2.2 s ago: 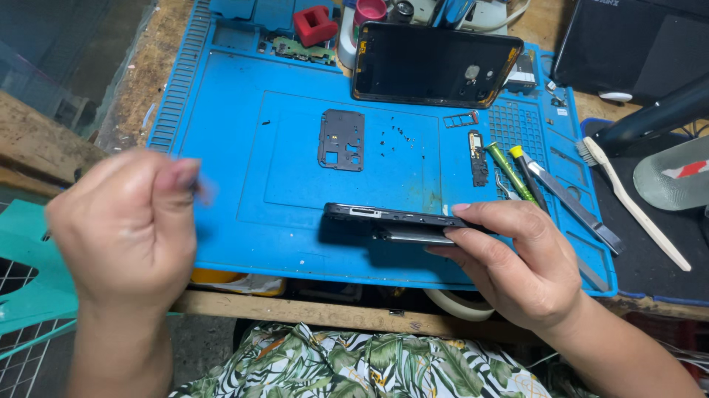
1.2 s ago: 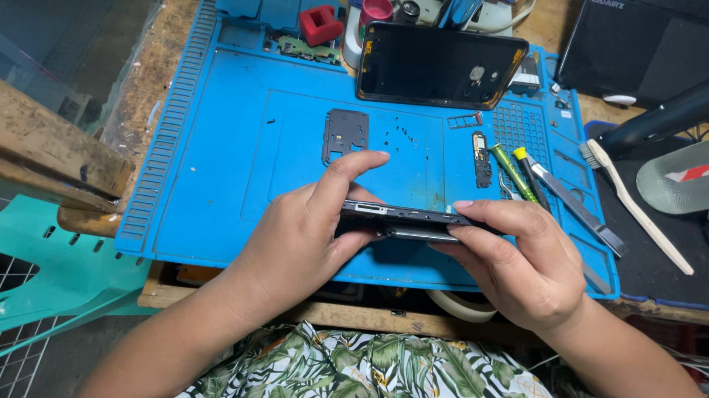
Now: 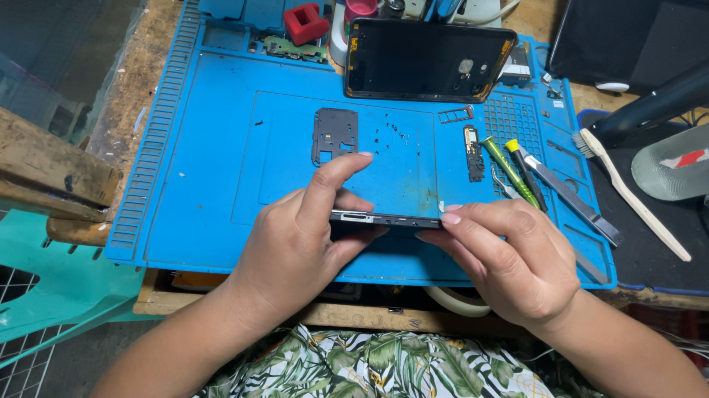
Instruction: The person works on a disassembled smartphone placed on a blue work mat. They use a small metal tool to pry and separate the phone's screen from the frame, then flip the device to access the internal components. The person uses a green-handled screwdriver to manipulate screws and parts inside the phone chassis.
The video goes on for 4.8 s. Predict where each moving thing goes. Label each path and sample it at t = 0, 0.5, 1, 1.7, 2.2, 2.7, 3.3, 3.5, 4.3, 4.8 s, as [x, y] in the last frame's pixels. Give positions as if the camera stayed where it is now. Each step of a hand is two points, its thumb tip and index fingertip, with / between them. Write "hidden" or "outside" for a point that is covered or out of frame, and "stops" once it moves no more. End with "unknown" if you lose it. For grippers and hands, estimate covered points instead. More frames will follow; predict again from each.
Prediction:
opened smartphone with exposed battery and circuit board: [415, 221] [428, 221] [426, 215] [418, 214] [390, 206] [386, 213] [391, 231] [391, 234] [411, 244] [416, 249]
left hand: [376, 234]/[364, 158] [361, 236]/[363, 167] [377, 233]/[363, 159] [381, 233]/[339, 124] [389, 255]/[398, 217] [382, 245]/[399, 221] [392, 238]/[375, 188] [395, 241]/[371, 186] [416, 252]/[398, 201] [417, 255]/[404, 203]
right hand: [434, 238]/[451, 215] [479, 238]/[483, 192] [476, 228]/[482, 202] [464, 235]/[479, 210] [442, 265]/[460, 240] [430, 278]/[451, 252] [399, 315]/[398, 236] [402, 322]/[399, 237] [453, 238]/[455, 210] [453, 241]/[446, 212]

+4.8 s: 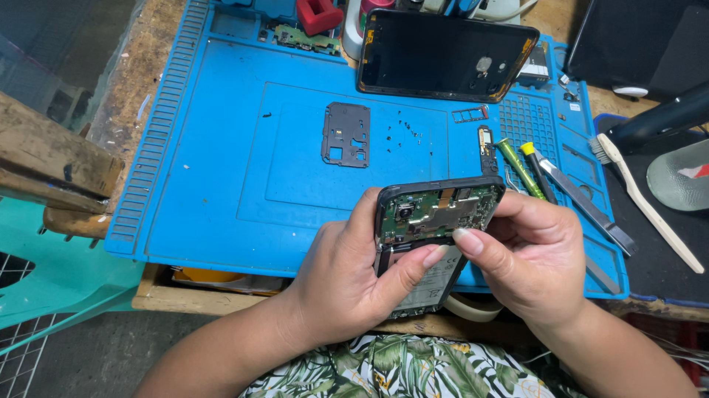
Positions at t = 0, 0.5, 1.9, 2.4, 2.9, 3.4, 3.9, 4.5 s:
opened smartphone with exposed battery and circuit board: [430, 248] [429, 245] [425, 242] [426, 243] [390, 224] [365, 228] [312, 259] [335, 244]
left hand: [433, 254]/[420, 200] [435, 255]/[420, 195] [434, 248]/[431, 205] [436, 246]/[435, 206] [393, 225]/[382, 187] [355, 241]/[333, 200] [286, 270]/[254, 227] [325, 251]/[304, 221]
right hand: [467, 240]/[461, 211] [464, 241]/[460, 212] [464, 236]/[461, 208] [463, 237]/[462, 214] [419, 288]/[419, 222] [405, 295]/[406, 234] [393, 305]/[385, 248] [397, 306]/[388, 242]

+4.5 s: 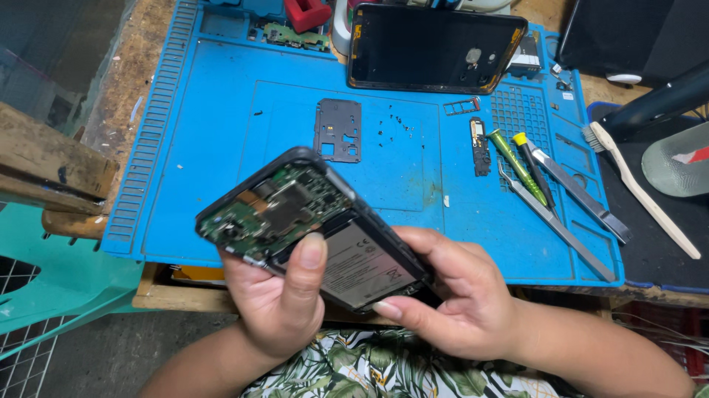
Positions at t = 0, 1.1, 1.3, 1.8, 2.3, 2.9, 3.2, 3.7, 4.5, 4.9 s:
opened smartphone with exposed battery and circuit board: [325, 241] [457, 203] [448, 219] [440, 218] [437, 217] [439, 221] [439, 221] [439, 221] [436, 225] [433, 223]
left hand: [315, 248]/[293, 220] [346, 232]/[323, 222] [393, 271]/[392, 246] [425, 271]/[442, 234] [425, 270]/[441, 236] [422, 267]/[439, 235] [424, 273]/[440, 240] [427, 286]/[439, 240] [440, 276]/[427, 247] [440, 272]/[438, 232]
right hand: [388, 300]/[378, 238] [492, 201]/[463, 176] [477, 209]/[446, 184] [466, 211]/[437, 178] [459, 212]/[438, 176] [639, 224]/[628, 213] [500, 262]/[499, 197] [452, 280]/[459, 211] [546, 256]/[542, 227] [533, 263]/[527, 228]

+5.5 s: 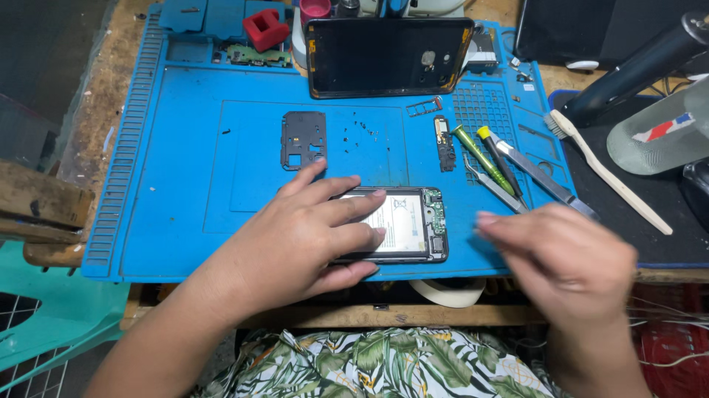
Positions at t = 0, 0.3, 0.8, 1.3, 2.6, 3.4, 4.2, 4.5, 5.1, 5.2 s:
narrow black loudspeaker module: [444, 144] [444, 144] [441, 146] [454, 154] hidden hidden [494, 206] [477, 201] [481, 179] [482, 177]
left hand: [368, 273]/[372, 240] [366, 272]/[370, 242] [367, 273]/[372, 241] [369, 269]/[375, 237] [407, 269]/[416, 210] [414, 274]/[429, 204] stops
right hand: [499, 240]/[495, 222] [557, 174]/[564, 158] [451, 134]/[454, 111] [442, 132]/[447, 112] [478, 236]/[457, 201] [473, 240]/[452, 206] [524, 178]/[521, 169] [502, 184]/[501, 178] [475, 198]/[476, 179] [484, 191]/[481, 167]

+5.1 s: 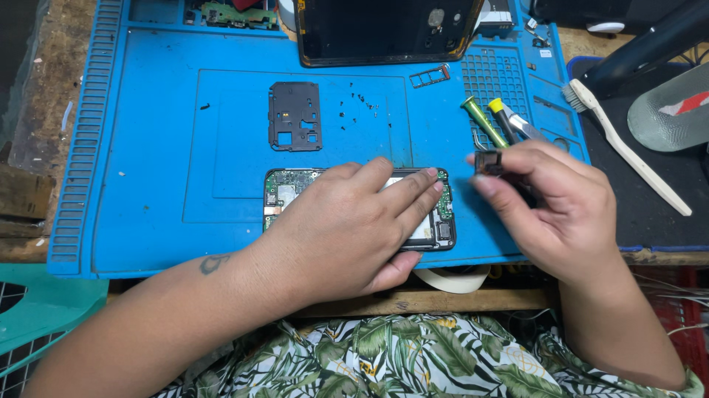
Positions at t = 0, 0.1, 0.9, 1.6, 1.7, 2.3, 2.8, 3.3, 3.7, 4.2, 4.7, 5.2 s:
narrow black loudspeaker module: [490, 164] [491, 162] [493, 177] [460, 196] [458, 199] [459, 210] [447, 207] [439, 207] stops
left hand: [412, 256]/[428, 181] [411, 257]/[429, 182] [409, 259]/[425, 187] [410, 259]/[425, 186] [409, 261]/[424, 186] [411, 268]/[411, 191] [412, 267]/[406, 199] [409, 266]/[405, 198] [407, 266]/[427, 194] [402, 271]/[442, 210] [397, 273]/[439, 223] [404, 274]/[436, 221]
right hand: [479, 181]/[480, 161] [489, 174]/[486, 147] [484, 202]/[507, 207] [495, 197]/[476, 188] [494, 199]/[474, 191] [471, 205]/[470, 197] [458, 205]/[459, 197] [462, 215]/[447, 194] [464, 221]/[442, 195] [480, 215]/[448, 199] [490, 255]/[458, 228] [465, 258]/[452, 239]

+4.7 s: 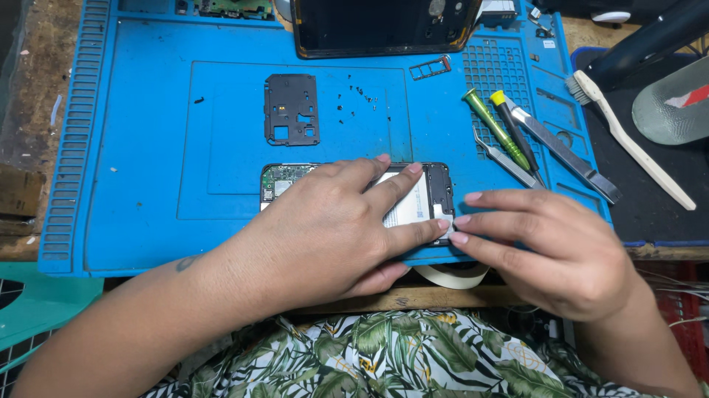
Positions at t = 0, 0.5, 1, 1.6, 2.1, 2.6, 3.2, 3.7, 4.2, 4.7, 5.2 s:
left hand: [397, 272]/[439, 222] [404, 273]/[436, 220] [402, 274]/[418, 209] [400, 275]/[419, 208] [402, 272]/[419, 207] [401, 270]/[417, 206] [402, 269]/[415, 207] [400, 272]/[413, 213] [396, 246]/[418, 217] [402, 250]/[446, 223] [399, 256]/[443, 234]
right hand: [491, 254]/[459, 227] [466, 257]/[453, 238] [461, 242]/[465, 163] [448, 246]/[450, 168] [453, 224]/[458, 161] [455, 215]/[443, 165] [463, 198]/[452, 164] [457, 203]/[446, 172] [448, 216]/[443, 176] [450, 222]/[438, 182] [504, 201]/[475, 170]

